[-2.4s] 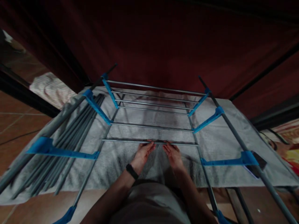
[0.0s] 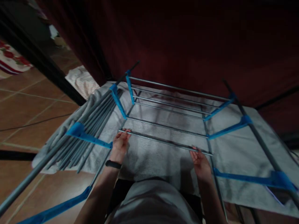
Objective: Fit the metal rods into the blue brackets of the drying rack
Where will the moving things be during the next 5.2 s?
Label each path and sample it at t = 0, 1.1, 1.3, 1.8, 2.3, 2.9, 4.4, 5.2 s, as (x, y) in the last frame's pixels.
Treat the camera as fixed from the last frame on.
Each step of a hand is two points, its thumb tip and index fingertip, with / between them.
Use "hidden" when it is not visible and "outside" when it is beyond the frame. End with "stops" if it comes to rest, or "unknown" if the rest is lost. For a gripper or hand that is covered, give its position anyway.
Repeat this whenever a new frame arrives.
gray metal rod: (162, 141) (164, 138) (163, 138) (161, 138) (162, 139) (163, 140) (168, 143) (168, 143)
left hand: (127, 132)/(124, 132) (128, 131)/(126, 130) (131, 132)/(130, 130) (141, 135)/(139, 132) (147, 136)/(145, 134) (150, 138)/(147, 136) (153, 139)/(151, 138) (156, 143)/(156, 145)
right hand: (198, 151)/(198, 150) (213, 151)/(210, 152) (209, 150)/(209, 152) (201, 150)/(205, 150) (198, 150)/(200, 149) (197, 149)/(199, 149) (190, 150)/(191, 150) (189, 150)/(191, 148)

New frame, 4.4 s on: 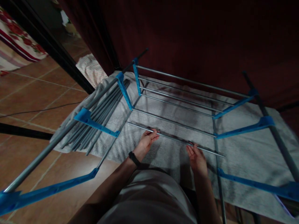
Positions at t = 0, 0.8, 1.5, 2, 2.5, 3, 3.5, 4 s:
left hand: (158, 132)/(155, 131) (160, 136)/(159, 138) (154, 138)/(158, 136) (151, 136)/(157, 134) (148, 134)/(153, 132) stops

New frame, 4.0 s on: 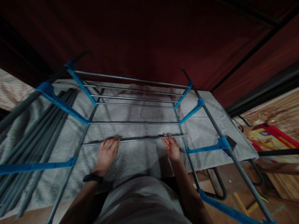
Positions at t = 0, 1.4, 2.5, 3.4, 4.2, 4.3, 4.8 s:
gray metal rod: (139, 139) (139, 139) (141, 139) (147, 139) (144, 140) stops
left hand: (118, 145)/(122, 141) (118, 144)/(120, 142) (118, 145)/(121, 140) (108, 144)/(112, 140) (98, 141)/(92, 140) (98, 141)/(92, 140) (103, 139)/(101, 140)
right hand: (169, 137)/(170, 137) (175, 136)/(176, 139) (158, 139)/(160, 137) (159, 140)/(161, 138) (160, 141)/(162, 139) stops

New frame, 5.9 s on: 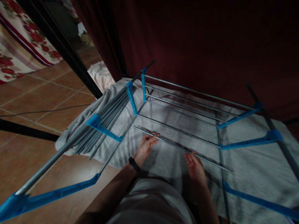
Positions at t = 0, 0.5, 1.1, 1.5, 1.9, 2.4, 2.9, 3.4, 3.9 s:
gray metal rod: (177, 146) (174, 145) (171, 143) (168, 142) (168, 142) (163, 139) (161, 138) (163, 139) (165, 141)
left hand: (157, 137)/(154, 135) (155, 134)/(152, 137) (157, 136)/(153, 136) (158, 137)/(154, 136) (159, 138)/(156, 136) (157, 137)/(155, 135) (150, 132)/(149, 133) (142, 131)/(142, 130) (148, 132)/(146, 133)
right hand: (192, 155)/(193, 154) (194, 155)/(194, 155) (194, 154)/(194, 153) (193, 154)/(193, 157) (191, 154)/(193, 154) (198, 153)/(193, 152) (198, 153)/(194, 153) (194, 154)/(195, 154) (196, 155)/(196, 156)

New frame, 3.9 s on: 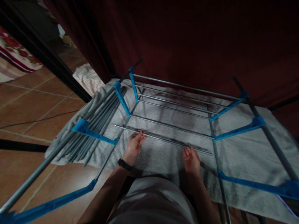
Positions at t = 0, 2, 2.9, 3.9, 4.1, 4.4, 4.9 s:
gray metal rod: (161, 139) (161, 139) (163, 140) (164, 143) (164, 143) (165, 144) (162, 142)
left hand: (142, 132)/(141, 133) (145, 131)/(144, 132) (167, 144)/(166, 147) (161, 147)/(169, 143) (161, 147)/(169, 143) (160, 146)/(166, 142) (151, 142)/(157, 139)

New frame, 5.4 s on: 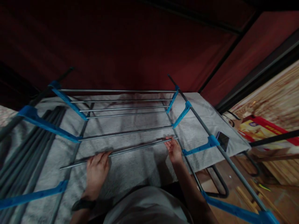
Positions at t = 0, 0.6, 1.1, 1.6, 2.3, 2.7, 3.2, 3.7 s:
gray metal rod: (127, 150) (134, 149) (133, 151) (125, 147) (48, 121) (126, 65) (130, 136) (129, 149)
left hand: (108, 159)/(112, 153) (84, 161)/(83, 154) (74, 158)/(58, 154) (72, 152)/(72, 144) (121, 148)/(115, 136) (108, 148)/(107, 133) (107, 154)/(117, 143) (110, 161)/(122, 151)
right hand: (172, 138)/(171, 139) (179, 141)/(177, 141) (179, 144)/(178, 144) (175, 144)/(174, 142) unknown

